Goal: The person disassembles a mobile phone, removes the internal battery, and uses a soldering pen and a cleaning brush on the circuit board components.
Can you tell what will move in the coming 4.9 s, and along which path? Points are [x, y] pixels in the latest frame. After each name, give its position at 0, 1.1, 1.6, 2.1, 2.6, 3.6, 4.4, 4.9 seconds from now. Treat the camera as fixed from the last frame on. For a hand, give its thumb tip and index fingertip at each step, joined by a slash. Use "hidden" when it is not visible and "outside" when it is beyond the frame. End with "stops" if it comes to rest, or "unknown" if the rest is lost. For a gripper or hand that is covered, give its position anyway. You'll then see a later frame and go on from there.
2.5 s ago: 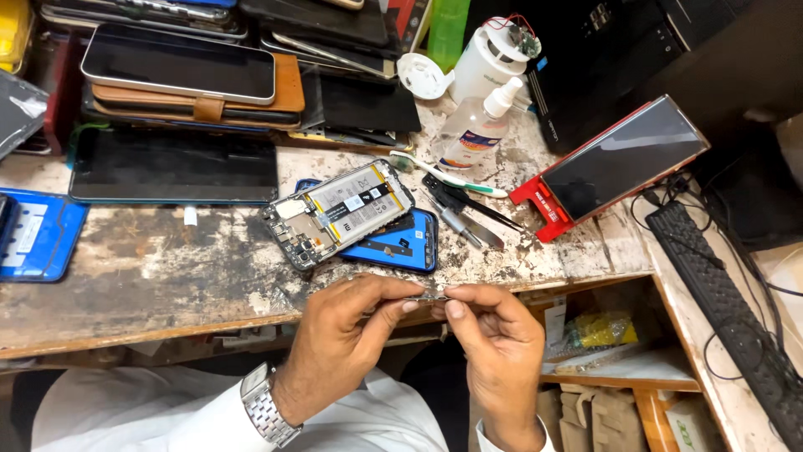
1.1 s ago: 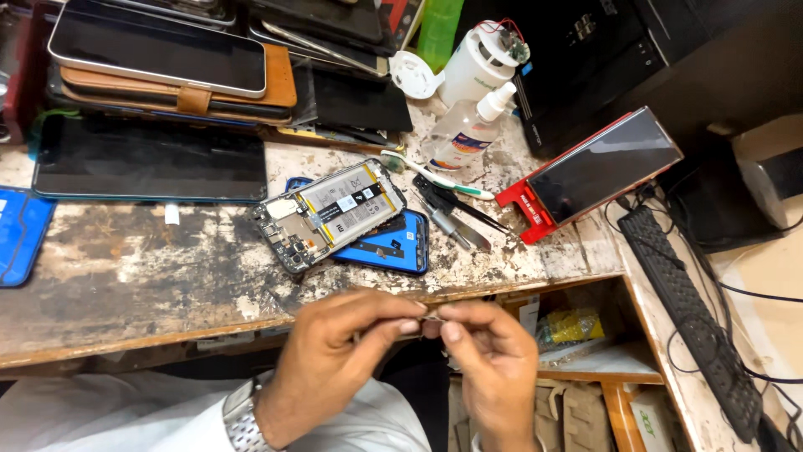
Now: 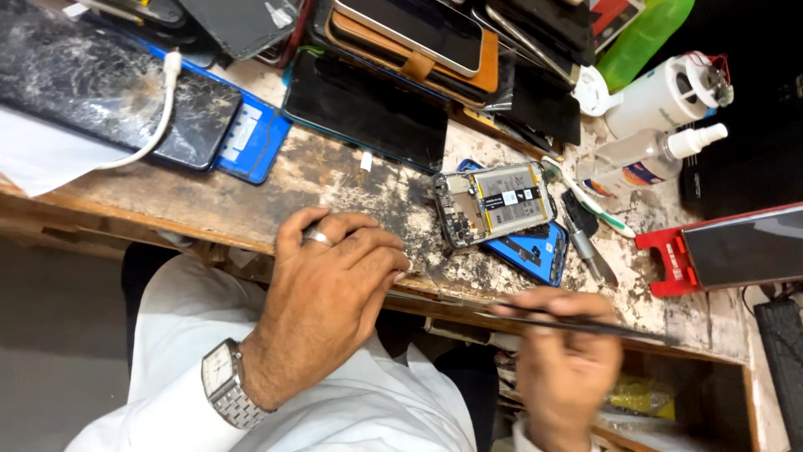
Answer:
black tweezers: [577, 326] [491, 325] [503, 307] [505, 324] [498, 318] [516, 319] [509, 314] [506, 295]
right hand: [543, 316]/[556, 307] [454, 307]/[461, 300] [463, 298]/[478, 290] [459, 308]/[475, 301] [455, 304]/[466, 293] [473, 299]/[490, 294] [461, 294]/[478, 288] [466, 286]/[481, 281]

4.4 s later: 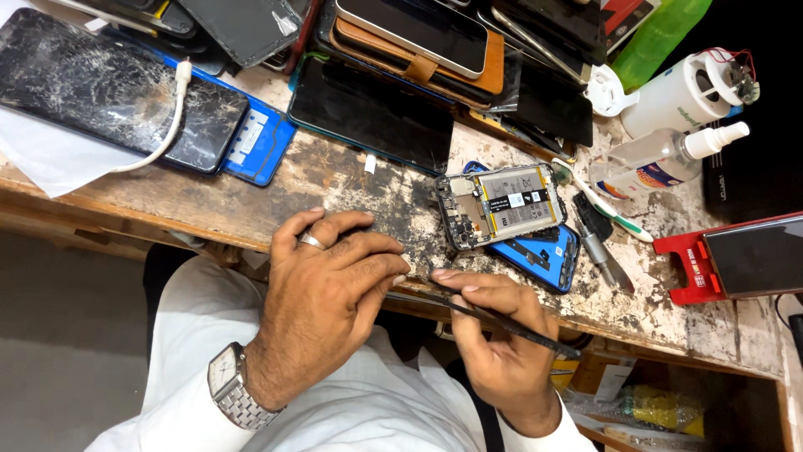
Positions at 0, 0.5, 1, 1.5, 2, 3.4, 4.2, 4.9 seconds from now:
small charging-port circuit board: [413, 279] [411, 278] hidden hidden hidden hidden hidden [501, 296]
black tweezers: [502, 321] [500, 303] [623, 322] [677, 293] [612, 252] [609, 243] stops
white and green toothbrush: [602, 206] [602, 206] [602, 206] [602, 206] [602, 206] outside [762, 148] [659, 295]
left hand: [389, 280]/[401, 270] [387, 279]/[401, 266] [436, 314]/[446, 302] outside [517, 362]/[532, 355] [448, 270]/[454, 256] [467, 292]/[481, 279] [492, 310]/[492, 296]
right hand: [454, 302]/[470, 296] [460, 293]/[474, 289] [601, 324]/[624, 310] [674, 315]/[703, 276] [692, 300]/[691, 280] outside [785, 143]/[800, 124] [681, 303]/[698, 281]

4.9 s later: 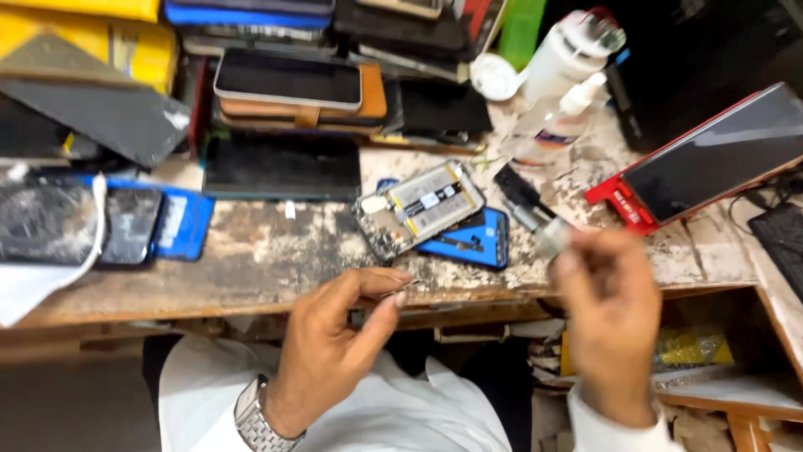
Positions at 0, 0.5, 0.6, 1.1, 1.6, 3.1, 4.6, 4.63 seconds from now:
small charging-port circuit board: [399, 289] [404, 309] [404, 311] [411, 310] [415, 303] [422, 312] [439, 341] [440, 341]
white and green toothbrush: [575, 257] [439, 316] [436, 316] [439, 312] [451, 298] [551, 206] [497, 217] [497, 217]
left hand: [392, 302]/[391, 290] [401, 327]/[392, 309] [401, 327]/[392, 309] [399, 326]/[390, 310] [400, 324]/[387, 315] [397, 322]/[403, 308] [412, 347]/[414, 336] [413, 348]/[416, 336]
right hand: [564, 260]/[572, 238] [434, 322]/[442, 318] [435, 324]/[441, 315] [436, 318]/[444, 311] [452, 312]/[456, 304] [536, 199]/[541, 192] [449, 354]/[454, 332] [450, 353]/[454, 335]

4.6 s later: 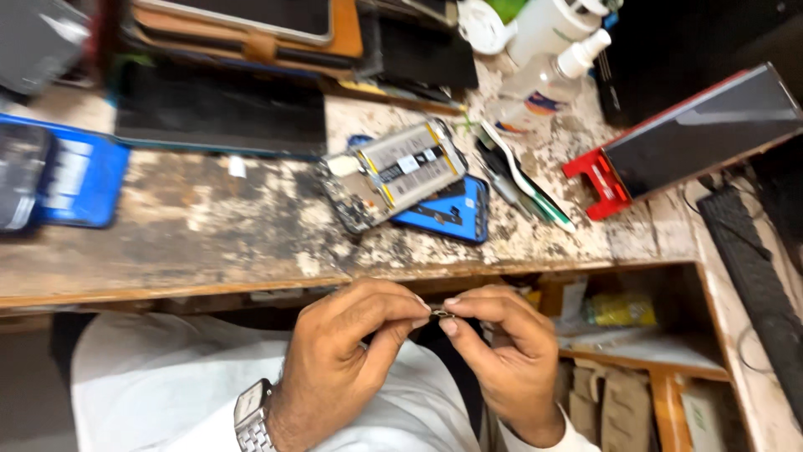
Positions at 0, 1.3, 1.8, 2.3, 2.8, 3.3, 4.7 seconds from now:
small charging-port circuit board: [438, 313] [432, 314] [410, 286] [385, 254] [384, 255] hidden hidden
white and green toothbrush: [521, 180] [521, 180] [522, 155] [568, 181] [406, 251] [419, 270] [423, 275]
left hand: [409, 321]/[414, 309] [416, 325]/[417, 305] [363, 266]/[364, 252] [376, 270]/[375, 250] stops
right hand: [444, 323]/[452, 305] [446, 321]/[452, 314] [521, 164]/[529, 153] [546, 201]/[562, 169] [419, 292]/[409, 249] stops

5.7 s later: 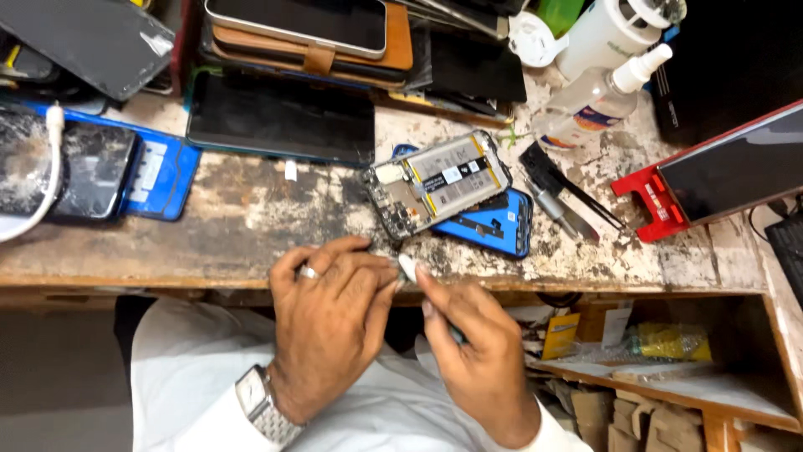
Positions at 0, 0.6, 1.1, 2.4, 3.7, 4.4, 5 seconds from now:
small charging-port circuit board: hidden [437, 295] [439, 292] [440, 302] [458, 254] [477, 253] [478, 259]
white and green toothbrush: [435, 308] [494, 313] [492, 317] [524, 301] [590, 203] [609, 201] [609, 201]
left hand: [389, 280]/[389, 268] [415, 304]/[418, 292] [416, 299]/[424, 288] [418, 311]/[422, 295] [468, 264]/[460, 250] [475, 272]/[475, 250] [473, 272]/[472, 257]
right hand: [425, 310]/[418, 264] [462, 300]/[455, 270] [464, 292]/[455, 280] [516, 280]/[491, 249] [569, 195]/[575, 183] [504, 270]/[506, 249] [505, 271]/[509, 250]

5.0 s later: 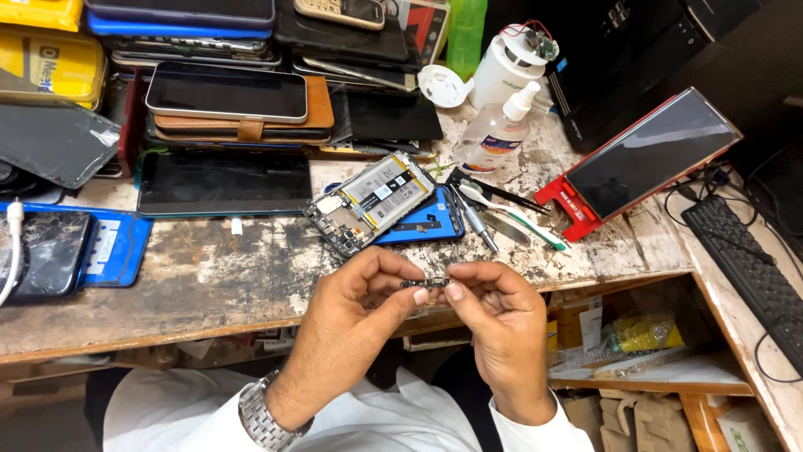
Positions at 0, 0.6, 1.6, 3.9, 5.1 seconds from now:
small charging-port circuit board: [427, 282] [428, 288] [436, 282] [381, 346] hidden
left hand: [419, 293]/[418, 280] [423, 306]/[418, 273] [420, 296]/[421, 274] [382, 360]/[373, 340] [447, 339]/[422, 261]
right hand: [454, 290]/[454, 271] [460, 297]/[465, 281] [462, 297]/[464, 278] [736, 406]/[800, 361] [459, 305]/[486, 255]

